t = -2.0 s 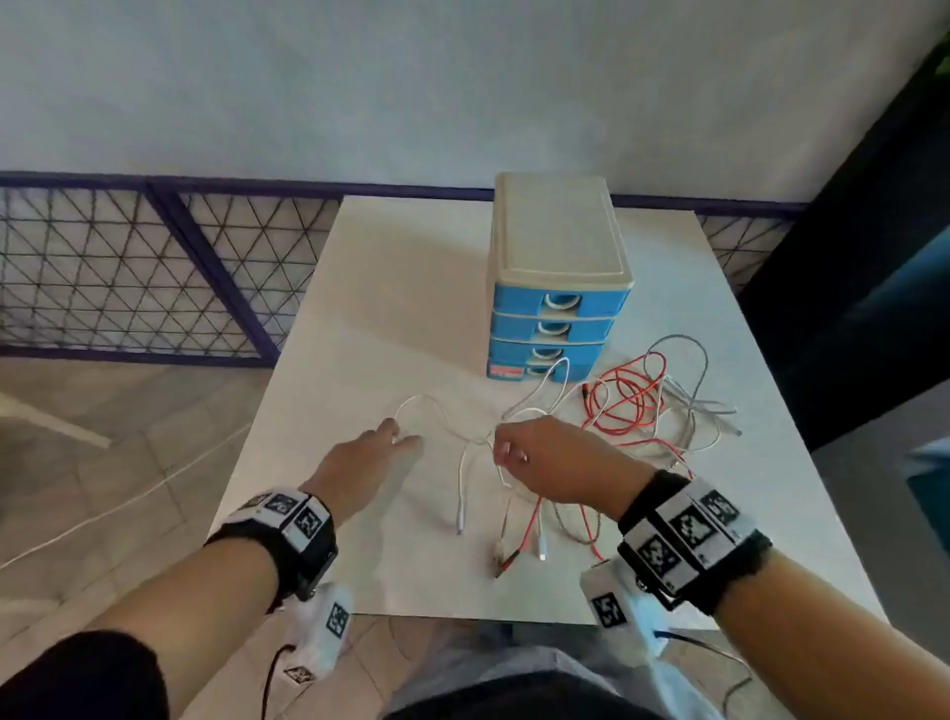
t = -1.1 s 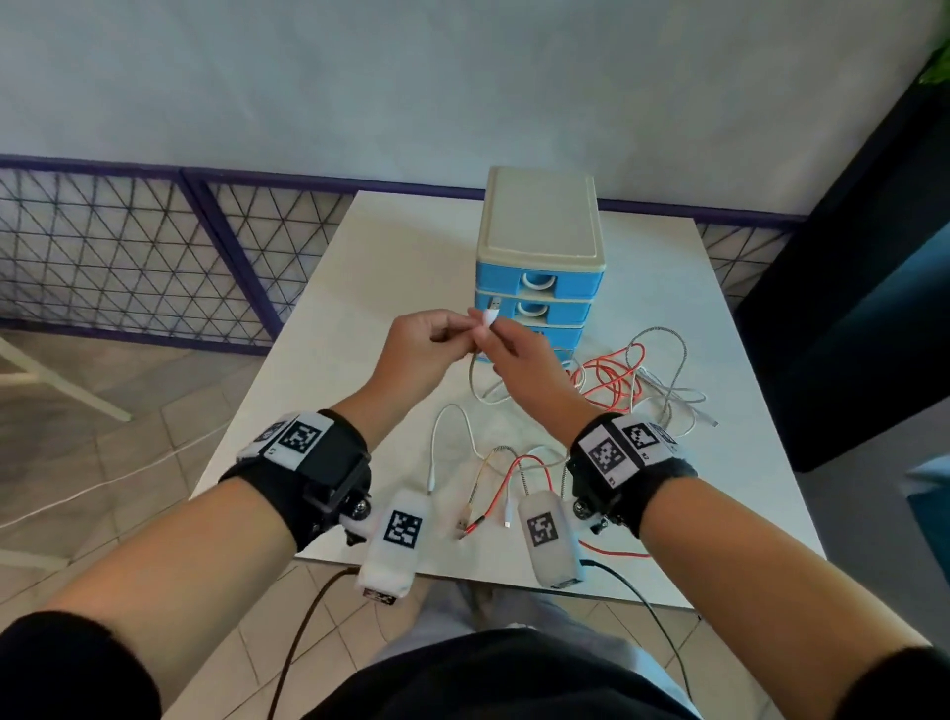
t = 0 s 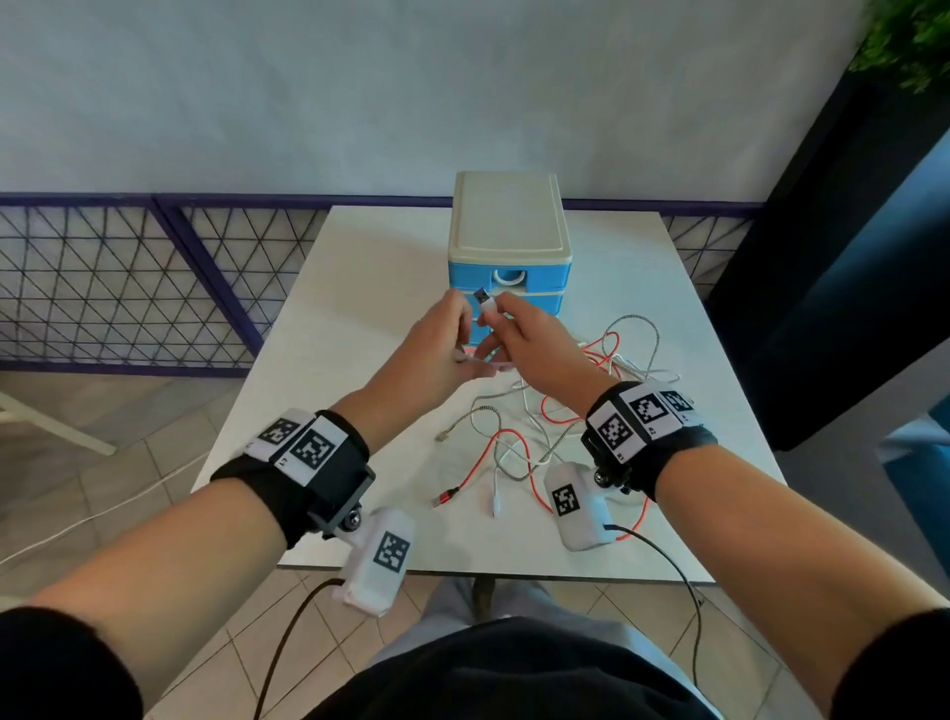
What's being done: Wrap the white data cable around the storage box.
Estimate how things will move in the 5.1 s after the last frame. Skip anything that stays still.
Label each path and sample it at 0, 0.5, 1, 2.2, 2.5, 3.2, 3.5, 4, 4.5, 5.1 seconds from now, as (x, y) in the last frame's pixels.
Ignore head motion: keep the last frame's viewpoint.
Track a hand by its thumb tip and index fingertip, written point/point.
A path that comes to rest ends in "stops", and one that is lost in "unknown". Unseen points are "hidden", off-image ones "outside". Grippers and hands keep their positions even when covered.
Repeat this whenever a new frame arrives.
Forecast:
bunch of white, gray and red data cables: (537, 408) (538, 413) (536, 405) (551, 384) (551, 384) (545, 385) (540, 386) (546, 390) (566, 382) (543, 377)
left hand: (497, 368)/(465, 334) (465, 374)/(448, 341) (427, 403)/(430, 412) (499, 379)/(493, 390) (510, 366)/(468, 370) (486, 379)/(495, 381) (484, 395)/(518, 396) (475, 393)/(532, 388) (464, 479)/(492, 491) (457, 304)/(459, 311)
right hand: (488, 308)/(482, 327) (505, 317)/(497, 345) (514, 317)/(509, 332) (543, 232)/(531, 257) (545, 231)/(534, 257) (529, 273)/(522, 290) (492, 325)/(490, 341) (500, 311)/(493, 325) (547, 278)/(542, 294) (537, 268)/(516, 293)

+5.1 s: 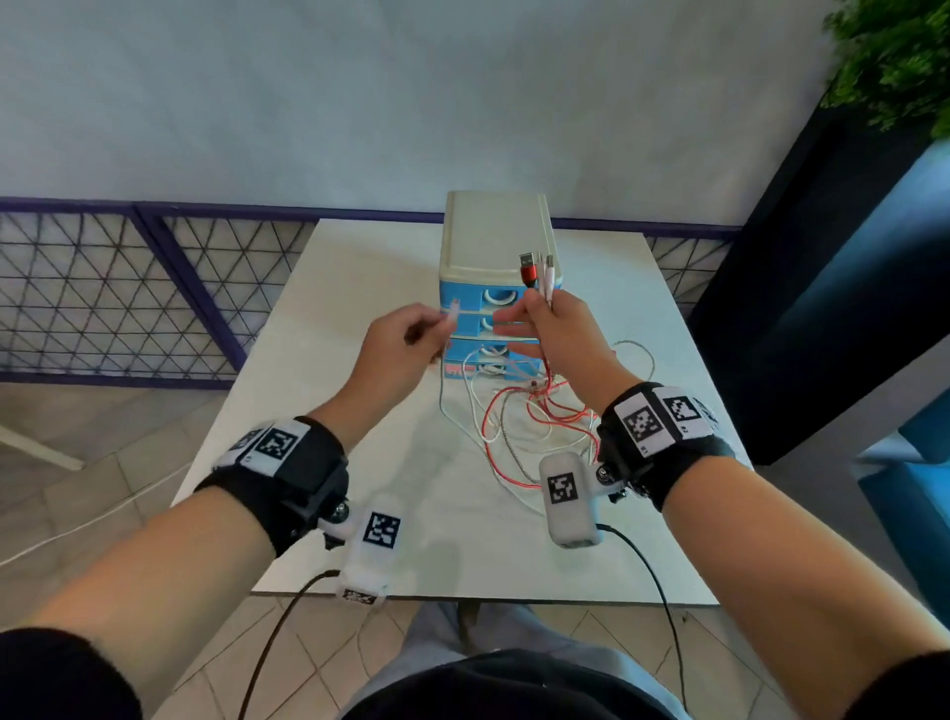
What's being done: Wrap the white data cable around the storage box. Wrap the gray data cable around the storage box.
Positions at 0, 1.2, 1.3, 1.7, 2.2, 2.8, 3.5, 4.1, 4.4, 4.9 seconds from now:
bunch of white, gray and red data cables: (534, 398) (520, 371) (520, 381) (518, 407) (503, 409) (473, 400) (498, 368) (522, 401) (508, 396) (516, 403)
left hand: (449, 324)/(451, 331) (535, 372)/(522, 396) (541, 394)/(522, 406) (461, 422)/(454, 430) (382, 389)/(378, 400) (380, 397)/(385, 318) (552, 390)/(545, 406) (533, 416)/(485, 427) (474, 389)/(462, 424) (476, 366)/(448, 393)
right hand: (530, 290)/(508, 314) (521, 250)/(511, 278) (523, 262)/(515, 291) (545, 291)/(538, 316) (577, 311)/(569, 340) (586, 312)/(576, 336) (562, 263)/(543, 292) (573, 274)/(565, 304) (594, 278)/(587, 307) (537, 310)/(516, 335)

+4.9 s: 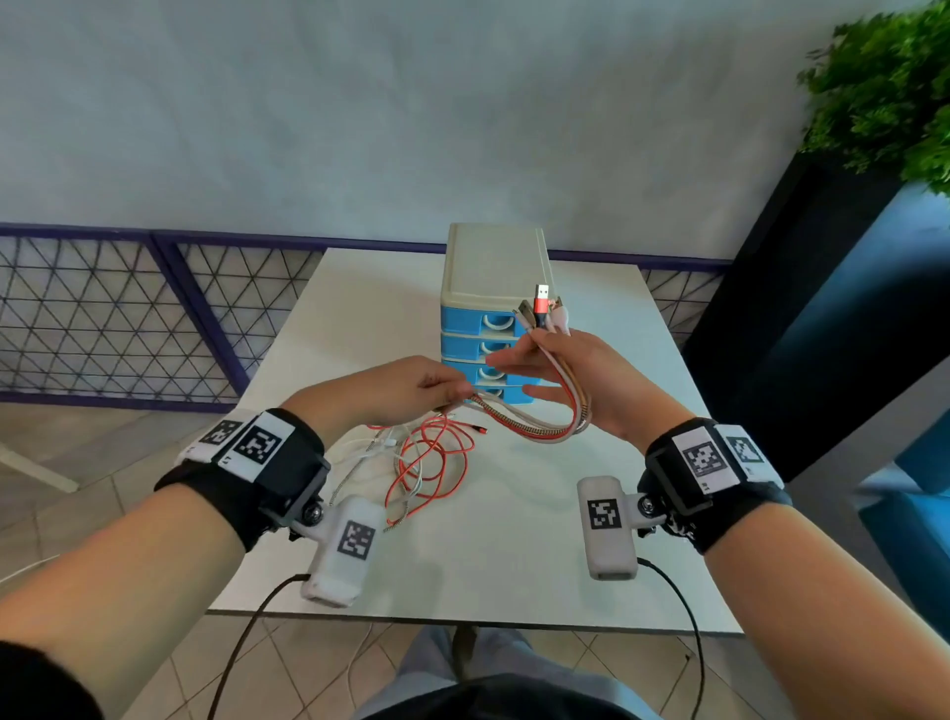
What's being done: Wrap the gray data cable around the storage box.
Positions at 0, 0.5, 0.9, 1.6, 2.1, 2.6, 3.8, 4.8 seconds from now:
bunch of white, gray and red data cables: (512, 422) (508, 413) (505, 413) (478, 386) (495, 379) (493, 409) (503, 419) (495, 403)
left hand: (474, 385)/(447, 411) (496, 353)/(467, 367) (491, 344)/(481, 357) (472, 364)/(458, 417) (485, 395)/(477, 407) (510, 399)/(496, 402) (503, 421)/(495, 448) (400, 439)/(403, 441)
right hand: (533, 333)/(512, 356) (513, 342)/(482, 351) (501, 354)/(466, 373) (508, 343)/(511, 376) (516, 324)/(512, 369) (493, 335)/(497, 377) (574, 288)/(553, 321) (598, 253)/(577, 291)

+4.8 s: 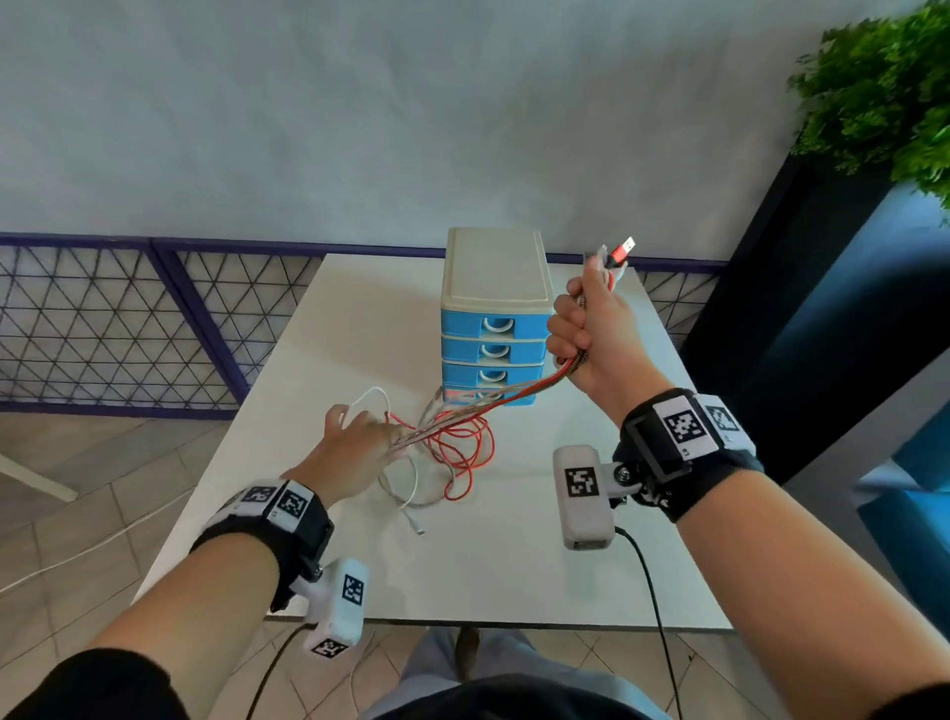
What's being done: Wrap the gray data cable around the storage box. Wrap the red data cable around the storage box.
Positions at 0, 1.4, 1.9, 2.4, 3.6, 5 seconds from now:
bunch of white, gray and red data cables: (497, 404) (516, 420) (525, 397) (517, 406) (503, 377) (515, 387)
left hand: (404, 441)/(406, 443) (508, 430)/(484, 459) (488, 374)/(479, 397) (490, 379)/(484, 390) (472, 369)/(464, 394) (530, 433)/(524, 467)
right hand: (597, 255)/(576, 291) (585, 294)/(571, 323) (512, 331)/(493, 369) (487, 368)/(468, 393) (496, 341)/(496, 369) (522, 301)/(502, 331)

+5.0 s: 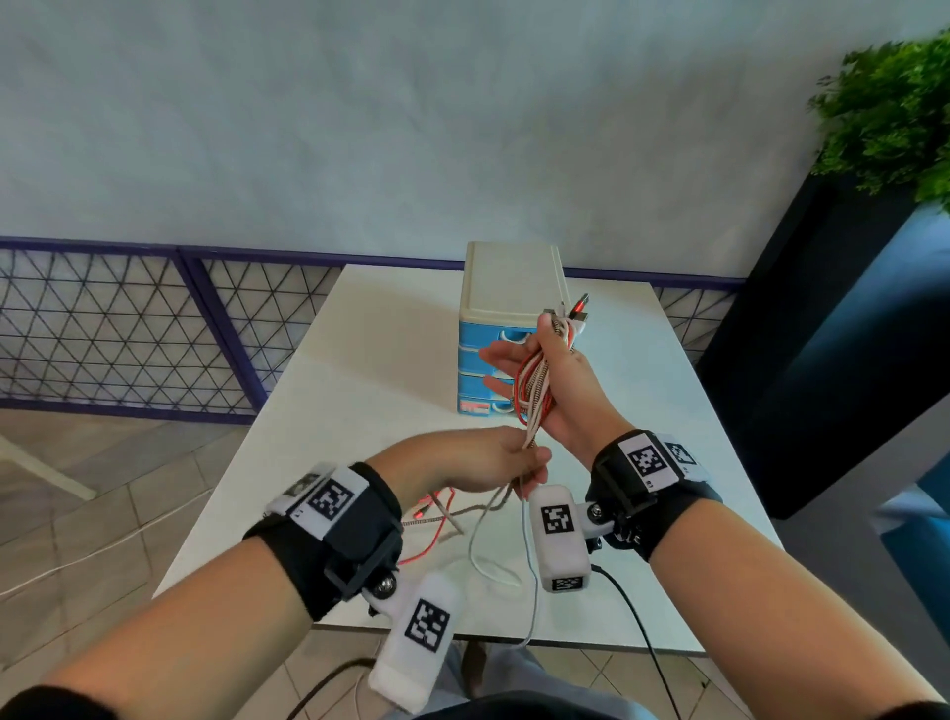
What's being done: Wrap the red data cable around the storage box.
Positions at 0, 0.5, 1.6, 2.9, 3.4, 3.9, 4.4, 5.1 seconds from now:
bunch of white, gray and red data cables: (531, 401) (540, 418) (547, 400) (556, 411) (552, 418) (554, 428) (538, 411) (521, 396)
left hand: (546, 447)/(539, 481) (503, 463)/(488, 469) (392, 394)/(392, 397) (549, 429)/(539, 450) (533, 436)/(507, 480) (500, 427)/(492, 453) (513, 387)/(508, 360) (483, 383)/(476, 389)
right hand: (541, 316)/(521, 345) (579, 296)/(581, 336) (603, 274)/(610, 319) (610, 299)/(600, 335) (603, 303)/(596, 337) (571, 312)/(583, 348) (507, 360)/(482, 392) (488, 391)/(494, 402)

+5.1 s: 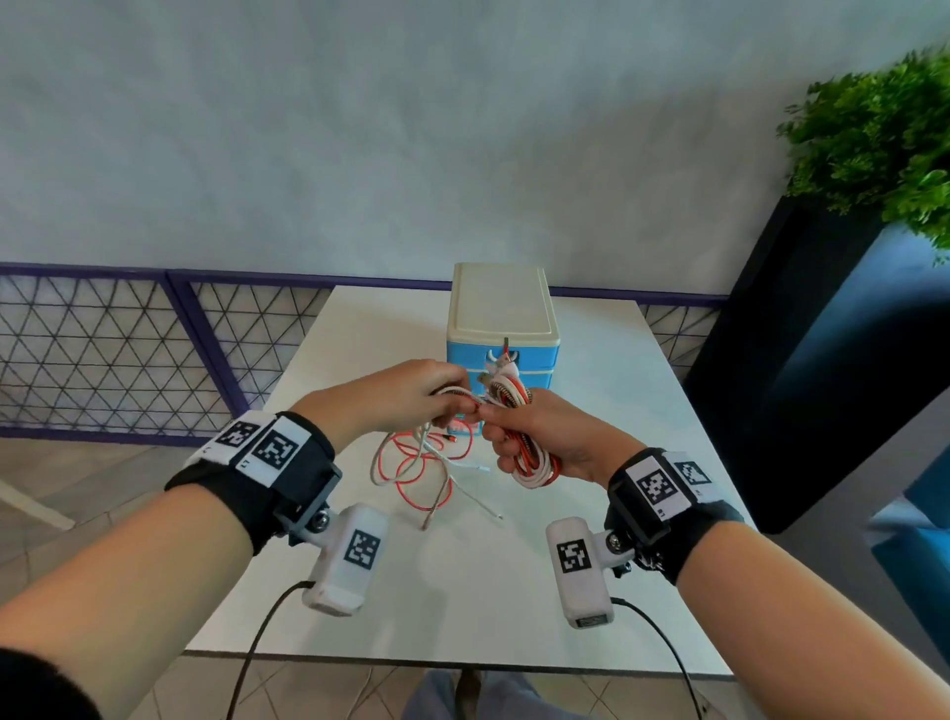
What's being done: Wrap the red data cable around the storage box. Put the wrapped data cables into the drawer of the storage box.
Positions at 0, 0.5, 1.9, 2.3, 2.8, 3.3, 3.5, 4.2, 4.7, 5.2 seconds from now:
bunch of white, gray and red data cables: (508, 416) (511, 415) (526, 395) (518, 406) (551, 412) (535, 414) (524, 423) (524, 438) (527, 408) (521, 403)
left hand: (471, 403)/(463, 409) (465, 426)/(473, 428) (530, 422)/(513, 450) (525, 457)/(504, 500) (511, 460)/(494, 498) (482, 432)/(481, 431) (493, 423)/(484, 392) (482, 421)/(471, 369) (455, 370)/(464, 381) (516, 379)/(522, 367)
right hand: (475, 411)/(480, 422) (487, 397)/(490, 413) (500, 357)/(500, 382) (513, 340)/(506, 359) (553, 326)/(569, 355) (496, 374)/(495, 386) (485, 380)/(480, 400) (480, 409)/(484, 428) (496, 382)/(493, 391) (508, 344)/(487, 371)

